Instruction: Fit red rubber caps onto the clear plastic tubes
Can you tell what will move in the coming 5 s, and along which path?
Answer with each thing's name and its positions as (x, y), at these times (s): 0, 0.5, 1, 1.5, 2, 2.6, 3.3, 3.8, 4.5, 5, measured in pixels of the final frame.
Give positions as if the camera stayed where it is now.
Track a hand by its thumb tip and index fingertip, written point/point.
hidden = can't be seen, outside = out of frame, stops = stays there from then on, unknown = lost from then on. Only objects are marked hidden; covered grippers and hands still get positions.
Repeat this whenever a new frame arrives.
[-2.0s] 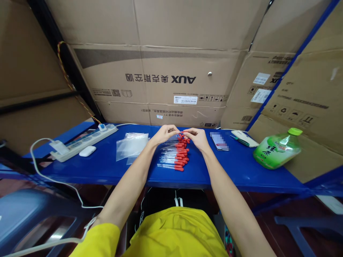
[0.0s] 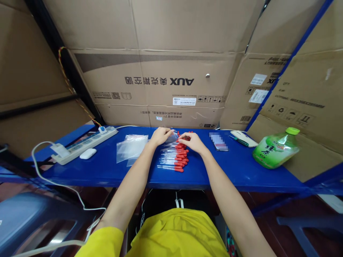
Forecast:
left hand: (174, 131)/(173, 136) (173, 138)/(174, 138) (175, 140)/(175, 140) (174, 141)/(174, 141) (175, 133)/(175, 133) (181, 132)/(181, 135) (182, 134)/(183, 136) (180, 135)/(181, 135) stops
right hand: (179, 140)/(179, 140) (183, 136)/(182, 139) (187, 140)/(181, 137) (187, 143)/(182, 140) (188, 140)/(185, 138) (184, 133)/(185, 132) (183, 133)/(183, 133) stops

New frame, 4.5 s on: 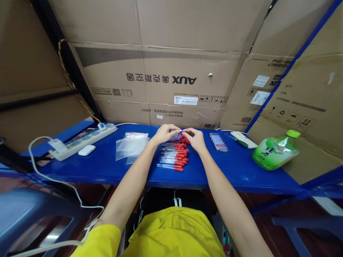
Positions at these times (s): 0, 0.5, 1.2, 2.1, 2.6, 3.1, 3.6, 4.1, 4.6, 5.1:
left hand: (180, 131)/(181, 132) (180, 133)/(181, 132) (180, 130)/(182, 130) (181, 132)/(182, 133) (181, 132)/(182, 132) (165, 116)/(171, 127) (158, 116)/(163, 127) (159, 117)/(164, 128) (161, 118)/(162, 127) (167, 116)/(169, 123)
right hand: (183, 133)/(182, 132) (182, 133)/(181, 133) (182, 131)/(182, 130) (182, 131)/(182, 132) (182, 132)/(182, 133) (182, 130)/(183, 131) (177, 134)/(176, 136) (177, 135)/(176, 138) (177, 135)/(176, 135) (179, 133)/(177, 135)

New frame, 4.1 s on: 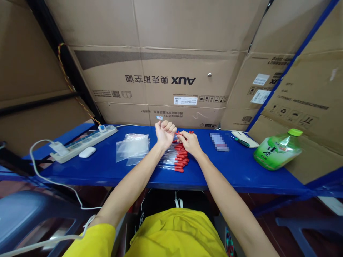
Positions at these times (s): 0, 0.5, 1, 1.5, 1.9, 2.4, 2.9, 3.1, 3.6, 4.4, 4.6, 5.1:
left hand: (159, 117)/(164, 129) (161, 119)/(162, 128) (167, 117)/(169, 124) (170, 121)/(172, 127) (171, 122)/(173, 128) (171, 119)/(172, 127) (171, 121)/(172, 126) (173, 123)/(172, 127) (173, 122)/(172, 127) (172, 121)/(172, 127) (172, 121)/(172, 127) (166, 118)/(171, 127)
right hand: (177, 136)/(176, 139) (177, 135)/(176, 136) (179, 133)/(178, 135) (180, 134)/(179, 138) (180, 136)/(179, 140) (180, 133)/(179, 136) (181, 133)/(181, 136) (181, 133)/(181, 137) (181, 133)/(181, 136) (182, 132)/(182, 136) (183, 132)/(182, 136) (183, 132)/(181, 132)

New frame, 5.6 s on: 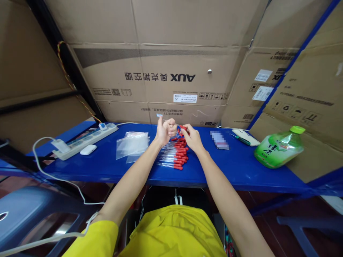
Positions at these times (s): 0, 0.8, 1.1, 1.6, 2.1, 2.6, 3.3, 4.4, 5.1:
right hand: (182, 130)/(181, 130) (181, 130)/(179, 133) (182, 130)/(179, 134) (181, 131)/(179, 134) (181, 130)/(179, 133) (181, 129)/(180, 135) (182, 129)/(182, 137) (180, 132)/(181, 139) (183, 128)/(180, 134)

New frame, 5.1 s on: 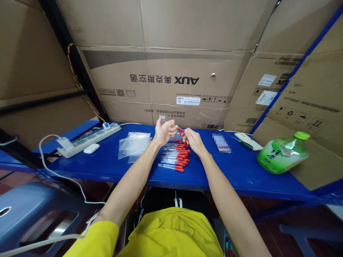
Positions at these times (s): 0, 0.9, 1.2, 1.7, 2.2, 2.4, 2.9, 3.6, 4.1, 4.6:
right hand: (185, 130)/(182, 136) (183, 132)/(184, 137) (183, 131)/(183, 136) (183, 136)/(183, 137) (181, 142)/(181, 144) (185, 136)/(182, 139) (185, 138)/(179, 138) (182, 135)/(176, 142) (183, 134)/(177, 139) (183, 134)/(178, 137)

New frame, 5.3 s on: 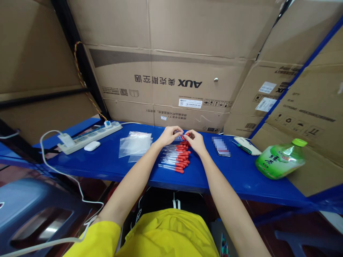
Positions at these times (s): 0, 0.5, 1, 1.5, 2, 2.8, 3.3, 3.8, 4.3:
left hand: (183, 133)/(183, 133) (176, 119)/(183, 128) (172, 118)/(170, 129) (172, 119)/(169, 130) (174, 119)/(170, 130) (172, 118)/(169, 130) (173, 120)/(169, 131) (175, 121)/(170, 131) (166, 118)/(174, 127)

